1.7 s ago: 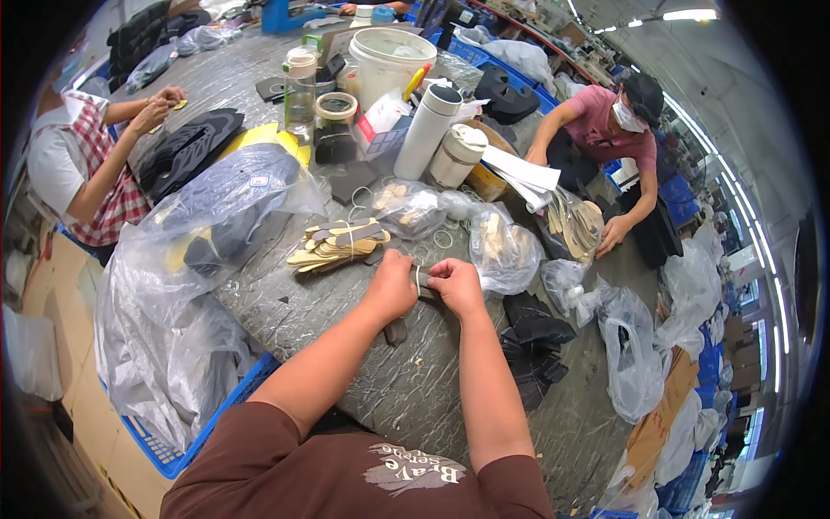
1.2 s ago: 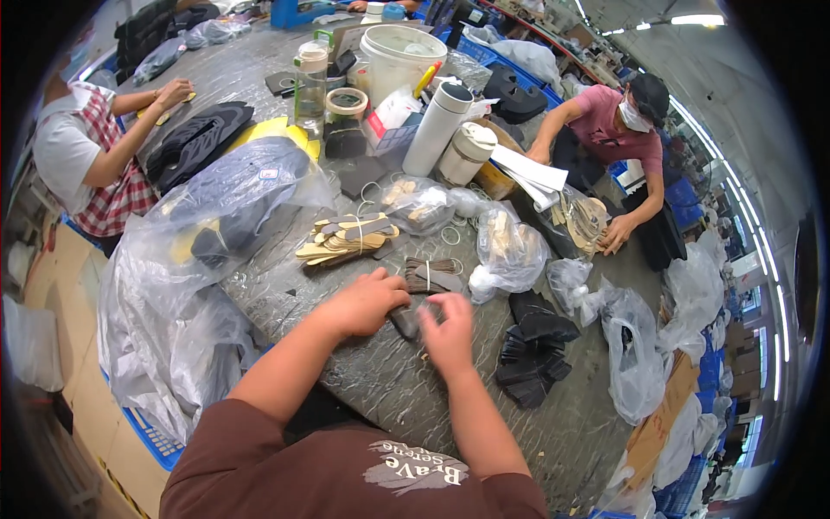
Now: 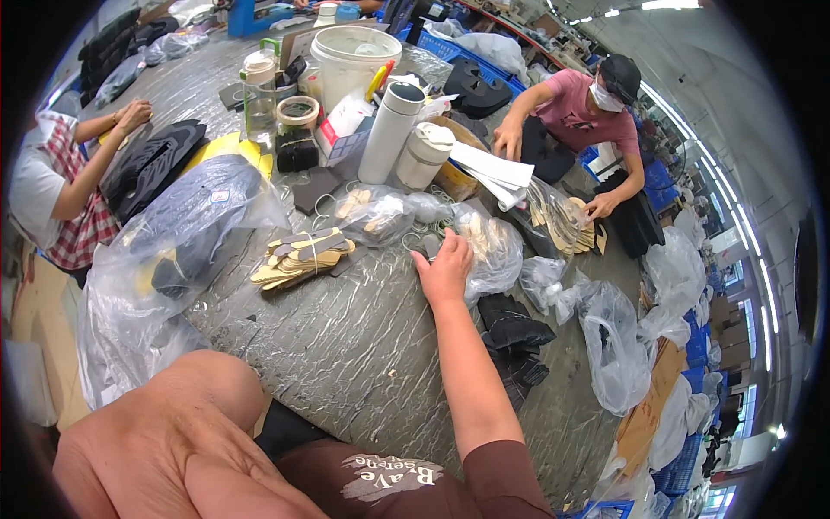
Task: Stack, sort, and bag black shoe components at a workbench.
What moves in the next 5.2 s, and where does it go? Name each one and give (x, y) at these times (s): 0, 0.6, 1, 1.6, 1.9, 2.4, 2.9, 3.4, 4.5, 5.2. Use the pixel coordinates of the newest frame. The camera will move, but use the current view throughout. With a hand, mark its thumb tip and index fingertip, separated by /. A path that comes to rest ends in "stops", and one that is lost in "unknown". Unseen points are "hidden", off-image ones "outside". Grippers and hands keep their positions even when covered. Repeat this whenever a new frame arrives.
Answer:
stack of grey strips: hidden hidden hidden hidden (367, 200) (467, 330) (537, 424) (464, 436) (448, 419) (460, 396)
stack of black fabric pieces: (514, 387) (514, 387) (514, 387) (514, 387) (514, 387) (514, 387) (515, 395) (456, 423) (451, 413) (451, 389)
left hand: (167, 515)/(226, 509) (310, 277)/(310, 237) (345, 183)/(344, 182) (341, 171)/(338, 167) (349, 219)/(349, 213) (386, 374)/(402, 355) (494, 385)/(506, 352) (432, 385)/(452, 366) (429, 399)/(429, 400) (377, 375)/(371, 367)
right hand: (417, 256)/(447, 232) (326, 324)/(347, 282) (320, 328)/(343, 287) (318, 326)/(335, 296) (342, 316)/(370, 287) (395, 378)/(398, 367) (525, 422)/(532, 417) (443, 449)/(480, 414) (433, 441)/(475, 395) (438, 424)/(480, 371)

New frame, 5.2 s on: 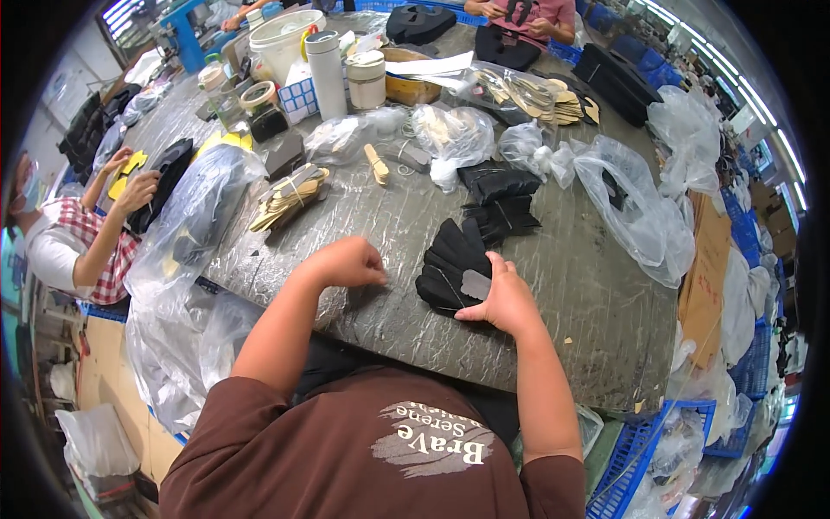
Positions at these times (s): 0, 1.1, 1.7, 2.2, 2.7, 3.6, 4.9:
stack of grey strips: (476, 285) (494, 252) (460, 285) (503, 298) (488, 319) (512, 307) (564, 335)
stack of black fabric pieces: (451, 270) (464, 275) (450, 272) (487, 284) (471, 288) (489, 283) (511, 295)
stack of black fabric pieces: (498, 182) (498, 182) (498, 182) (498, 182) (498, 182) (498, 182) (571, 308)
left hand: (381, 279)/(376, 276) (441, 305)/(451, 272) (435, 306)/(429, 261) (485, 301)/(466, 252) (479, 309)/(495, 255) (470, 303)/(478, 248) (533, 352)/(548, 296)
right hand: (459, 320)/(492, 255) (476, 268)/(487, 251) (457, 323)/(482, 251) (471, 324)/(504, 269) (466, 328)/(483, 309) (498, 311)/(518, 295) (549, 335)/(550, 310)

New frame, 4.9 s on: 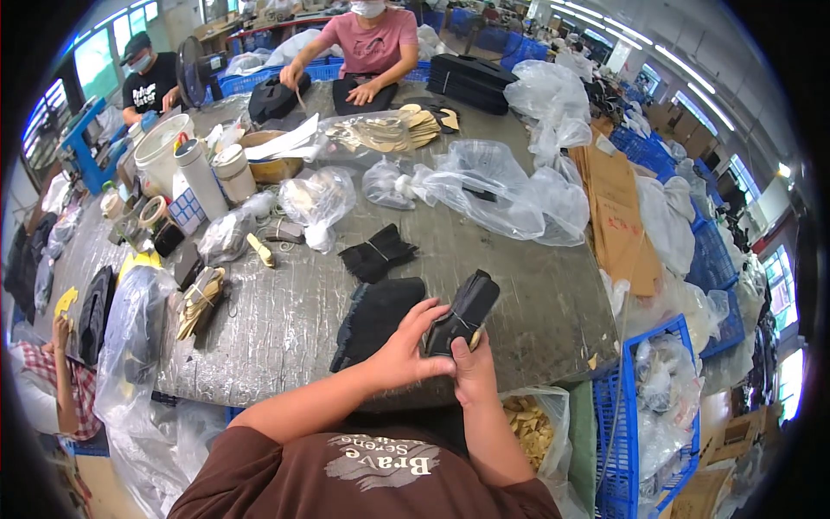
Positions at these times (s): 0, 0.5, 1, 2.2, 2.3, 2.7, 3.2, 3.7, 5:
stack of grey strips: (475, 337) (522, 380) (483, 364) (488, 381) (487, 382) (475, 373) (471, 369) (469, 370) (489, 388)
stack of black fabric pieces: (463, 313) (473, 335) (469, 342) (457, 367) (457, 369) (476, 349) (475, 351) (476, 350) (466, 375)
thin rubber band: (460, 318) (480, 335) (481, 344) (472, 343) (477, 347) (479, 347) (481, 346) (481, 339) (461, 318)
left hand: (447, 364)/(443, 310) (438, 298)/(475, 313) (477, 319)/(467, 303) (436, 315)/(432, 313) (453, 312)/(452, 310) (474, 358)/(463, 354) (473, 345)/(464, 345) (466, 339)/(459, 345) (450, 291)/(451, 296)
right hand: (456, 343)/(456, 320) (492, 403)/(537, 331) (470, 391)/(504, 335) (480, 406)/(488, 347) (480, 407)/(487, 347) (456, 390)/(495, 340) (453, 389)/(496, 343) (454, 390)/(494, 341) (486, 414)/(486, 355)

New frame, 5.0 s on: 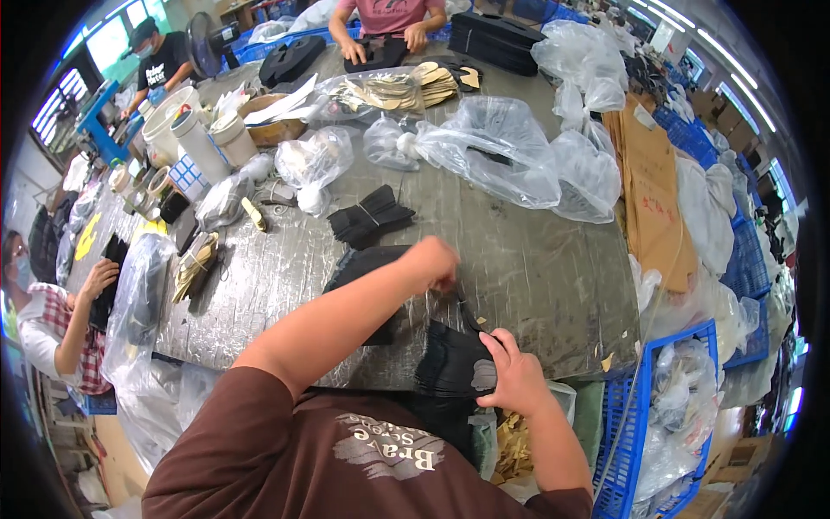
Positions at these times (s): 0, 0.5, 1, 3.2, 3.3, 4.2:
stack of grey strips: (484, 375) (485, 376) (488, 379) (378, 344) (380, 351) (366, 350)
stack of black fabric pieces: (364, 279) (364, 279) (366, 291) (396, 187) stops
stack of black fabric pieces: (454, 359) (457, 353) (454, 352) (328, 239) stops
stack of black fabric pieces: (371, 217) (371, 217) (371, 217) (330, 339) (331, 344) (342, 323)
thin rubber band: (454, 293) (435, 233) hidden (231, 265) stops
left hand: (452, 261)/(453, 267) (431, 234)/(432, 231) (335, 345)/(351, 280) (310, 318)/(340, 325) (316, 319)/(345, 328) (347, 341)/(342, 335)
right hand: (478, 403)/(483, 337) (473, 400)/(487, 334) (478, 405)/(494, 338) (370, 362)/(360, 305) (373, 368)/(360, 313) (366, 371)/(374, 322)

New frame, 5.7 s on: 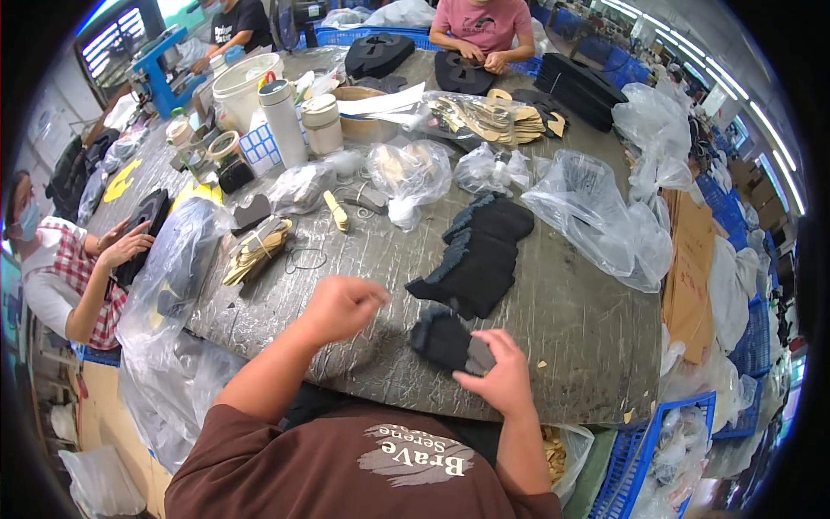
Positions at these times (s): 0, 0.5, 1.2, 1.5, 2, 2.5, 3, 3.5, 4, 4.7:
stack of grey strips: (480, 356) (468, 327) (458, 342) (413, 356) (414, 369) (387, 337) (379, 338) (400, 373) (407, 387) (403, 387)
stack of black fabric pieces: (445, 340) (440, 307) (456, 310) (456, 310) (456, 310) (448, 299) (430, 323) (436, 350) stops
left hand: (373, 298)/(377, 296) (422, 267)/(412, 246) (459, 354)/(466, 320) (412, 362)/(421, 344) (399, 375)/(413, 339) (396, 325)/(413, 318) (382, 318)/(407, 312) (404, 390)/(422, 354) (406, 400)/(435, 368) (418, 376)/(435, 365)
right hand: (462, 372)/(479, 333) (450, 341)/(483, 300) (445, 356)/(454, 338) (412, 371)/(419, 349) (412, 372)/(414, 356) (430, 323)/(455, 275) (409, 369)/(445, 307) (416, 382)/(415, 379) (422, 392)/(422, 391) (437, 381)/(431, 381)

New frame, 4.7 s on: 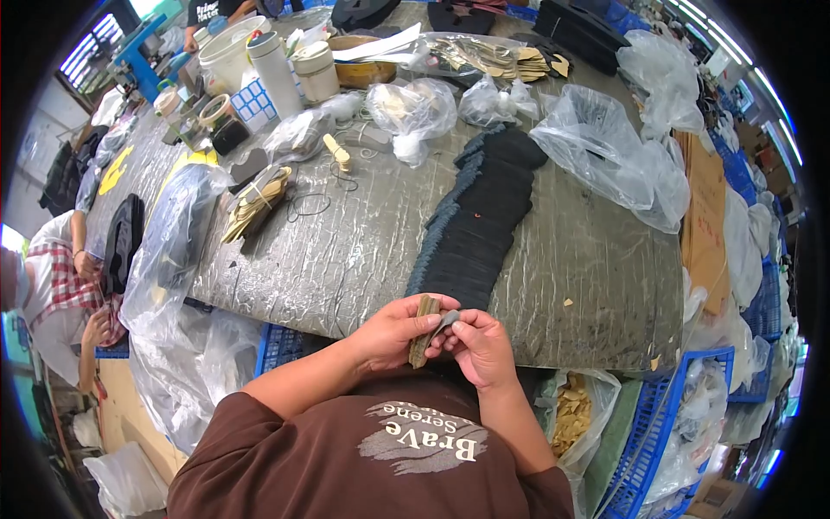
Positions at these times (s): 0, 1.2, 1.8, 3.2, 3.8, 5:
stack of grey strips: (421, 332) hidden (430, 318) hidden (403, 336) hidden
single grey strip: (445, 323) (447, 295) hidden (421, 347) (431, 341) (469, 333)
left hand: (437, 318)/(454, 306) (422, 323)/(411, 255) (415, 313)/(461, 281) (410, 316)/(414, 328) (423, 353)/(429, 332) (409, 341)/(407, 338)
right hand: (457, 323)/(451, 324) (458, 323)/(464, 310) (444, 322)/(444, 317) (436, 349)/(433, 346) (438, 350)/(433, 344) (483, 328)/(484, 329)

